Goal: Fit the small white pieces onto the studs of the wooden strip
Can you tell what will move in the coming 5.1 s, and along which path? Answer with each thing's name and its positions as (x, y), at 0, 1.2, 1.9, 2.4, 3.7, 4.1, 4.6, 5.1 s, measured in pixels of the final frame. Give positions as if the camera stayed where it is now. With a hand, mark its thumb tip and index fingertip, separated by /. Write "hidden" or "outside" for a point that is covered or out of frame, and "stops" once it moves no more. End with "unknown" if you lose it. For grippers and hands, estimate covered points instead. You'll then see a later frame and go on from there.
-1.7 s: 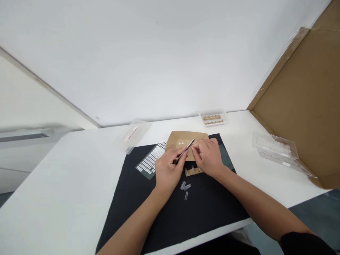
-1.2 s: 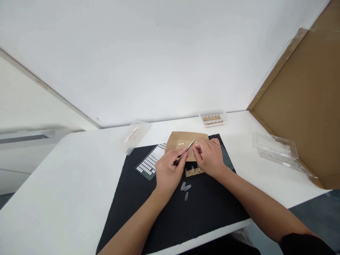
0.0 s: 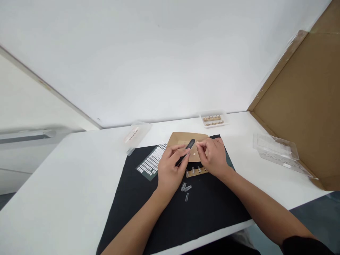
clear nail tip: (196, 144) (194, 145) (194, 146) (191, 150) (194, 145) (190, 151) (191, 148) (192, 147)
right hand: (198, 144)/(199, 148) (196, 145)/(197, 150) (195, 146)/(197, 151) (192, 148)/(196, 153) (194, 146)/(196, 151) (192, 148)/(195, 153) (193, 147)/(196, 152) (193, 145)/(197, 150)

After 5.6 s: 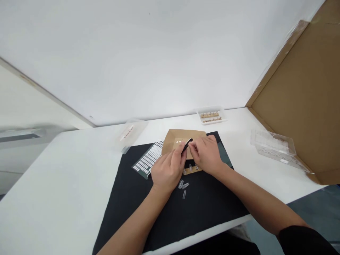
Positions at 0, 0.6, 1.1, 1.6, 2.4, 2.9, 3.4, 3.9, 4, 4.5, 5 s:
black nail file: (185, 147) (185, 147) (178, 147) (160, 180) (151, 165) stops
clear nail tip: (189, 144) (185, 148) (198, 138) (198, 146) (185, 164) (187, 164) (190, 165) (189, 165) (190, 164) (198, 167) (199, 166)
left hand: (185, 149)/(184, 142) (184, 149)/(184, 141) (177, 150)/(176, 141) (157, 168)/(169, 161) (183, 163)/(184, 167) (188, 164)/(183, 167) (189, 166)/(185, 161) (191, 164)/(185, 156) (190, 163)/(186, 159) (193, 174)/(188, 173) (195, 170)/(197, 168)
right hand: (190, 143)/(193, 148) (187, 146)/(190, 151) (199, 138)/(199, 142) (199, 145)/(202, 149) (186, 165)/(193, 170) (187, 167)/(194, 171) (185, 169)/(189, 161) (185, 171)/(190, 163) (187, 173)/(191, 162) (199, 177)/(199, 163) (200, 172)/(202, 162)

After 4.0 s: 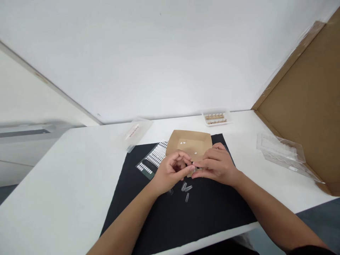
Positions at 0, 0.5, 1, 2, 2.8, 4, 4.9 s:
clear nail tip: (194, 167) (202, 169) (204, 169) (208, 180) (211, 165) (208, 167) (207, 168)
left hand: (194, 166)/(190, 161) (197, 177)/(192, 176) (199, 173)/(202, 171) (205, 186)/(207, 187) (205, 186)/(199, 178) (209, 196)/(198, 184) (208, 191)/(198, 182)
right hand: (192, 177)/(196, 165) (203, 180)/(203, 166) (204, 176)/(206, 165) (207, 196)/(207, 181) (209, 167)/(214, 163) (209, 168)/(209, 165) (209, 167)/(211, 166)

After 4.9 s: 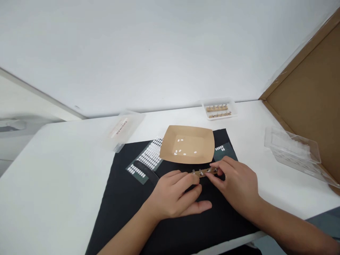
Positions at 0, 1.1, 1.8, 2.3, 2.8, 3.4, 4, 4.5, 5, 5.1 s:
left hand: (210, 202)/(198, 191) (209, 183)/(213, 172) (207, 178)/(211, 173) (204, 177)/(208, 174) (206, 178)/(202, 175) (205, 181)/(199, 178) (202, 181)/(198, 179) (179, 173)/(188, 174) (170, 166)/(176, 167) (170, 166)/(176, 167)
right hand: (211, 170)/(213, 168) (215, 170)/(215, 172) (214, 171)/(215, 165) (214, 172)/(215, 166) (210, 173)/(211, 165) (208, 172)/(210, 168) (213, 173)/(209, 168) (212, 175)/(207, 168) (190, 206)/(188, 204) (188, 205)/(185, 203)

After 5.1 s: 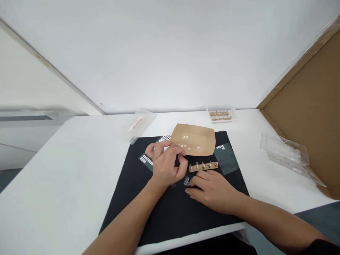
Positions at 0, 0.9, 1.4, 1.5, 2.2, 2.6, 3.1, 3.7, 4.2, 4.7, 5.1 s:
black nail file: (172, 184) (172, 184) (172, 184) (172, 184) (172, 184) (172, 184) (165, 173) (176, 139) (174, 139) (176, 142) (179, 139)
clear nail tip: (189, 193) (206, 160) (206, 162) (206, 161) (203, 163) (209, 157) (221, 145) (217, 149) (190, 129) (184, 132) (186, 129)
left hand: (179, 155)/(185, 154) (198, 165)/(204, 163) (203, 165)/(206, 164) (202, 164)/(206, 165) (200, 164)/(203, 165) (193, 160)/(199, 157) (159, 179)/(170, 171) (178, 141)/(175, 141) (176, 141)/(178, 139) (181, 141)/(180, 147) (183, 141)/(187, 140)
right hand: (191, 192)/(188, 191) (209, 159)/(210, 161) (207, 163)/(209, 164) (206, 162)/(209, 163) (205, 165)/(206, 166) (212, 155)/(211, 157) (223, 145)/(223, 149) (217, 150)/(217, 152) (193, 131)/(195, 133) (185, 134)/(188, 136) (188, 131)/(190, 133)

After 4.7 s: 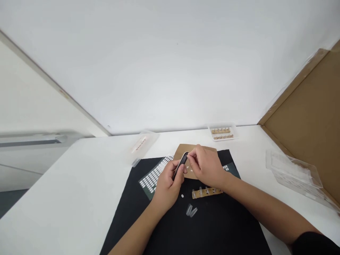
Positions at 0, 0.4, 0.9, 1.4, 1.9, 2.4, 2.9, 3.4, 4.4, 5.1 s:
black nail file: (180, 165) (184, 164) (183, 164) (182, 166) (182, 165) (181, 165) (181, 165) (181, 165) (177, 192) (156, 164)
clear nail tip: (188, 155) (190, 151) (187, 152) (188, 155) (188, 150) (187, 150) (187, 150) (186, 156) (204, 159) (216, 162)
left hand: (184, 165)/(184, 170) (187, 165)/(191, 161) (188, 163)/(190, 160) (188, 165)/(190, 162) (186, 165)/(190, 164) (186, 164)/(189, 164) (185, 165)/(189, 164) (184, 166)/(188, 162) (182, 182)/(177, 185) (163, 160)/(159, 160)
right hand: (189, 156)/(191, 159) (191, 153)/(193, 155) (188, 151)/(192, 154) (188, 155)/(192, 158) (190, 152)/(194, 155) (189, 153)/(192, 155) (190, 152)/(193, 155) (188, 157)/(191, 160) (210, 163)/(214, 168) (221, 166)/(226, 174)

